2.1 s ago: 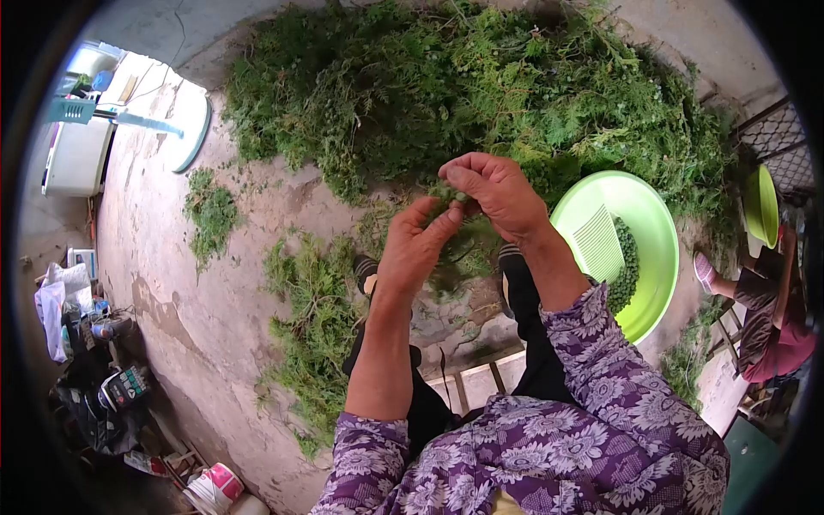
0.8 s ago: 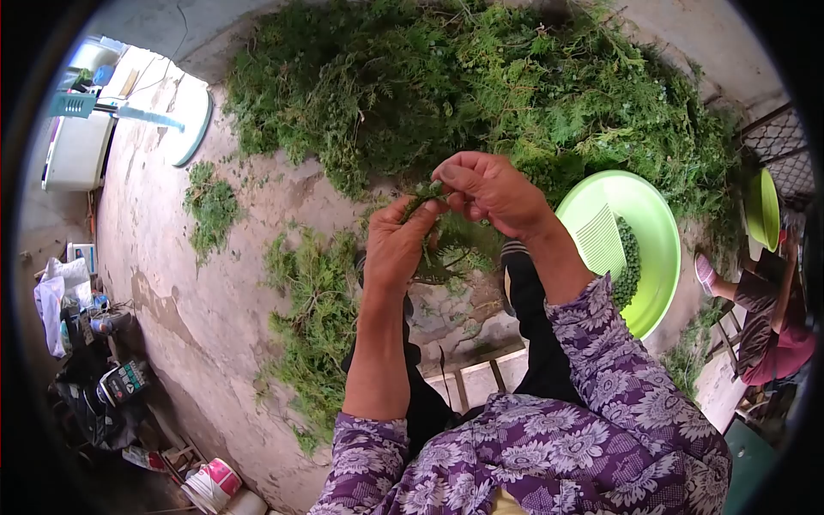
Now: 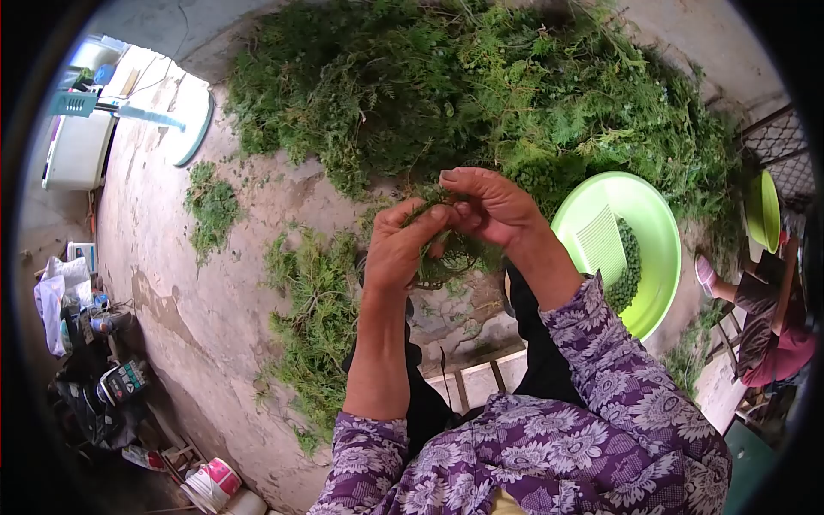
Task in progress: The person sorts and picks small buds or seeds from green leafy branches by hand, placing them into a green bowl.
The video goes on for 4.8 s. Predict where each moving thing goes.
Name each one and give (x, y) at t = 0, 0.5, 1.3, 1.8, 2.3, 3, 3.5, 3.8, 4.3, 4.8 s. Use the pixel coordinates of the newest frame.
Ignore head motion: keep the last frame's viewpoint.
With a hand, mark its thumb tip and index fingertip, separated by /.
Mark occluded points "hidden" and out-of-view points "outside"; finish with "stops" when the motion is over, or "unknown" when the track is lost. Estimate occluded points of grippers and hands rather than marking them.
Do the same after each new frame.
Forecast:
green cypress sprigs with buds: (440, 237) (440, 240) (436, 237) (441, 246) (382, 228) (397, 196) (404, 184) (406, 189) (404, 193) (400, 194)
handful of green buds: hidden hidden (478, 196) (482, 197) (486, 198) hidden hidden hidden (444, 185) (466, 178)
left hand: (440, 207)/(451, 210) (441, 221)/(454, 228) (427, 217)/(435, 221) (443, 237)/(451, 235) (338, 195)/(361, 198) (375, 187)/(383, 187) (439, 224)/(425, 195) (402, 203)/(399, 189) (416, 202)/(415, 192) (412, 207)/(411, 190)
right hand: (449, 172)/(449, 184) (454, 184)/(448, 194) (461, 170)/(452, 174) (438, 192)/(438, 202) (464, 157)/(452, 171) (413, 201)/(418, 219) (422, 183)/(425, 210) (459, 146)/(450, 163) (413, 197)/(419, 187) (423, 190)/(420, 191)

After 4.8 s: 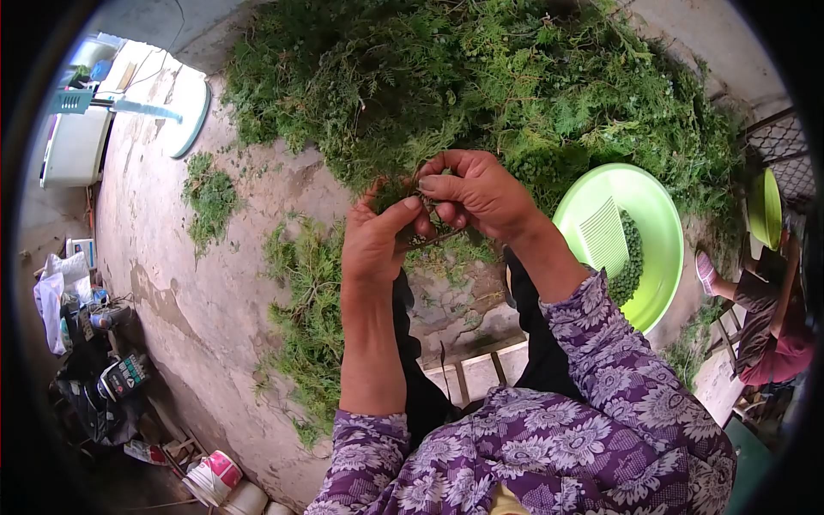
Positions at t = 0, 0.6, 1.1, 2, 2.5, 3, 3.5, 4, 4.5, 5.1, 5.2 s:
green cypress sprigs with buds: (402, 184) (381, 184) (367, 171) (366, 155) (392, 157) (373, 161) (378, 160) (389, 161) (384, 166) (407, 186) (403, 188)
handful of green buds: (469, 168) (499, 160) (518, 146) (442, 206) (444, 200) (446, 196) hidden hidden hidden hidden hidden
left hand: (414, 198)/(413, 180) (339, 210)/(348, 177) (314, 206)/(326, 187) (314, 194)/(321, 188) (374, 183)/(371, 173) (354, 187)/(346, 177) (376, 185)/(370, 174) (337, 180)/(289, 173) (369, 178)/(386, 178) (384, 173)/(391, 172) (372, 174)/(380, 171)
right hand: (426, 181)/(423, 181) (501, 134)/(487, 135) (514, 111)/(500, 114) (418, 175)/(401, 191) (420, 171)/(413, 177) (428, 166)/(422, 185) (411, 173)/(421, 202) (408, 190)/(416, 202) (394, 240)/(402, 239) (406, 244)/(411, 236) (402, 242)/(401, 232)

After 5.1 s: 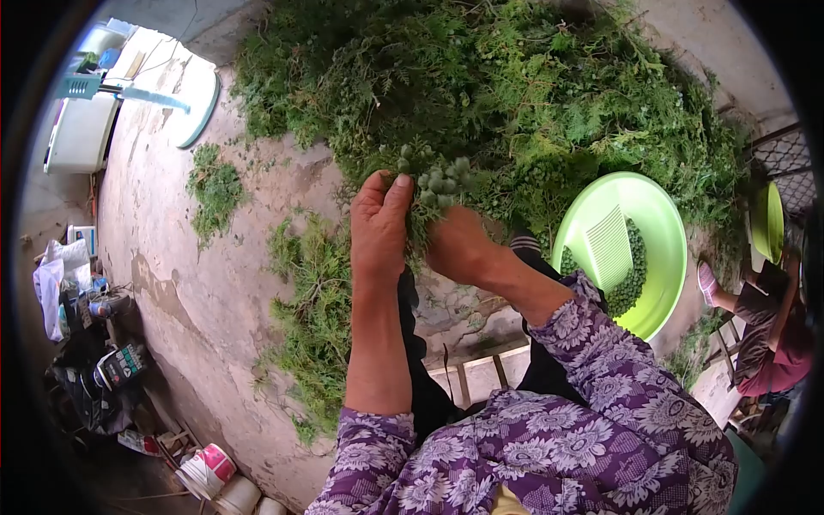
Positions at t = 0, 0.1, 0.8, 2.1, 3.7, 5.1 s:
green cypress sprigs with buds: (422, 187) (419, 188) (385, 178) (386, 190) (385, 195) (370, 190)
left hand: (402, 172)/(408, 172) (390, 172)/(397, 170) (374, 174)/(376, 178) (379, 171)/(374, 168) (389, 177)/(383, 174) (366, 174)/(360, 176)
right hand: (418, 244)/(423, 236) (415, 242)/(413, 232) (429, 188)/(429, 195) (411, 208)/(410, 188) (410, 213)/(409, 212) (400, 212)/(402, 206)

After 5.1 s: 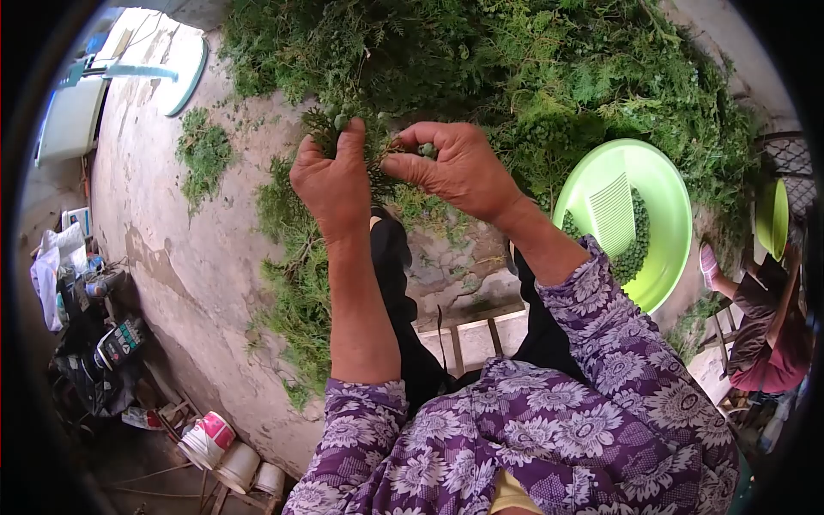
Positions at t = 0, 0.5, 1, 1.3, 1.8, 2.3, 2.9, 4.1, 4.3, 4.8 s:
green cypress sprigs with buds: (358, 139) (357, 138) (373, 142) (385, 152) (388, 151) (394, 149) (415, 204) (461, 407) (467, 409) (458, 373)
handful of green buds: (427, 151) (435, 153) (456, 139) (456, 150) (452, 145) (453, 122) (540, 109) hidden hidden hidden
left hand: (354, 121)/(348, 124) (351, 121)/(346, 126) (349, 123)/(348, 121) (371, 121)/(370, 122) (381, 127)/(384, 145) (400, 139)/(398, 132) (408, 194)/(410, 192) (456, 393)/(451, 411) (462, 384)/(465, 387) (468, 376)/(473, 366)
right hand: (391, 162)/(394, 156) (403, 164)/(410, 176) (442, 104)/(426, 116) (429, 112)/(418, 115) (430, 112)/(418, 109) (426, 123)/(424, 123) (521, 104)/(519, 103) (517, 392)/(496, 342) (506, 424)/(483, 398) (492, 355)/(507, 346)

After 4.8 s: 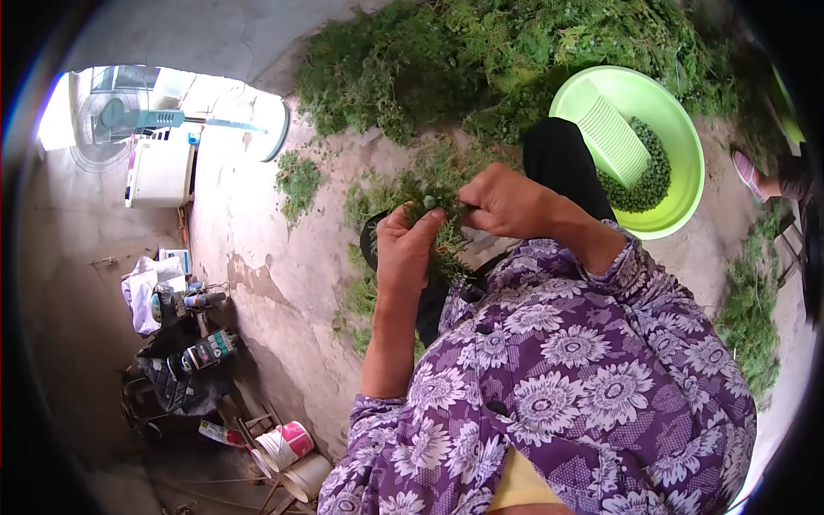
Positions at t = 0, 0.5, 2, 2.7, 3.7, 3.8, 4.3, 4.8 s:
green cypress sprigs with buds: (435, 219) (418, 212) (424, 206) (441, 210) (441, 220) (441, 220) (443, 216) (452, 228)
handful of green buds: hidden hidden hidden hidden (467, 178) (467, 179) (499, 166) hidden
left hand: (435, 210)/(437, 201) (412, 198)/(415, 194) (428, 202)/(432, 194) (451, 196)/(456, 190) (458, 207)/(462, 215) (456, 207)/(462, 215) (451, 220)/(453, 213) (462, 224)/(467, 221)
right hand: (469, 214)/(484, 209) (459, 182)/(456, 176) (471, 153)/(467, 150) (453, 178)/(454, 183) (452, 202)/(450, 186) (453, 203)/(452, 186) (487, 165)/(478, 158) (459, 194)/(450, 193)

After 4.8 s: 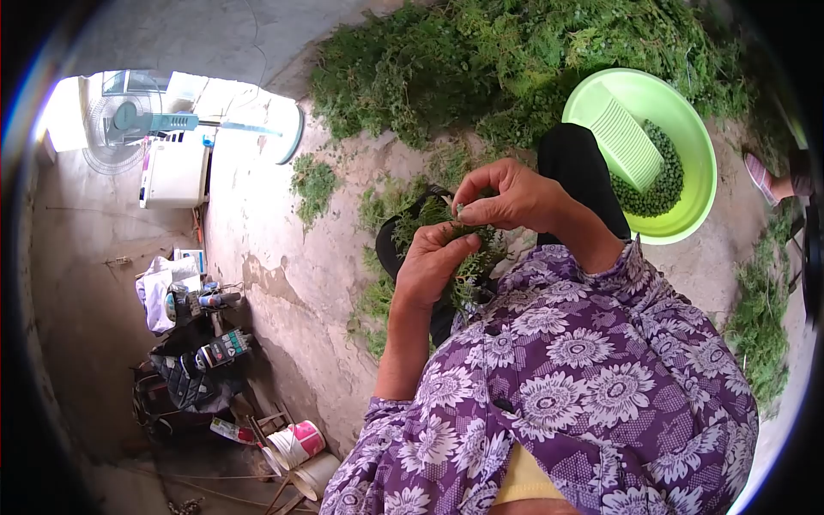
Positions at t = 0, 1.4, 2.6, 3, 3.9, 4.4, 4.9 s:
leafy cypress branch with woody stem: hidden hidden (559, 138) (559, 138) (469, 85) (427, 69) (390, 98)
left hand: (472, 240)/(477, 236) (357, 297)/(356, 301) (481, 172)/(477, 159) (468, 170)/(466, 154) (443, 149)/(436, 141) (391, 120)/(386, 119) (376, 109)/(384, 105)
right hand: (467, 212)/(459, 209) (647, 168)/(645, 174) (559, 162)/(573, 150) (569, 154)/(594, 142) (459, 67)/(463, 78) (419, 92)/(421, 91) (411, 137)/(403, 109)

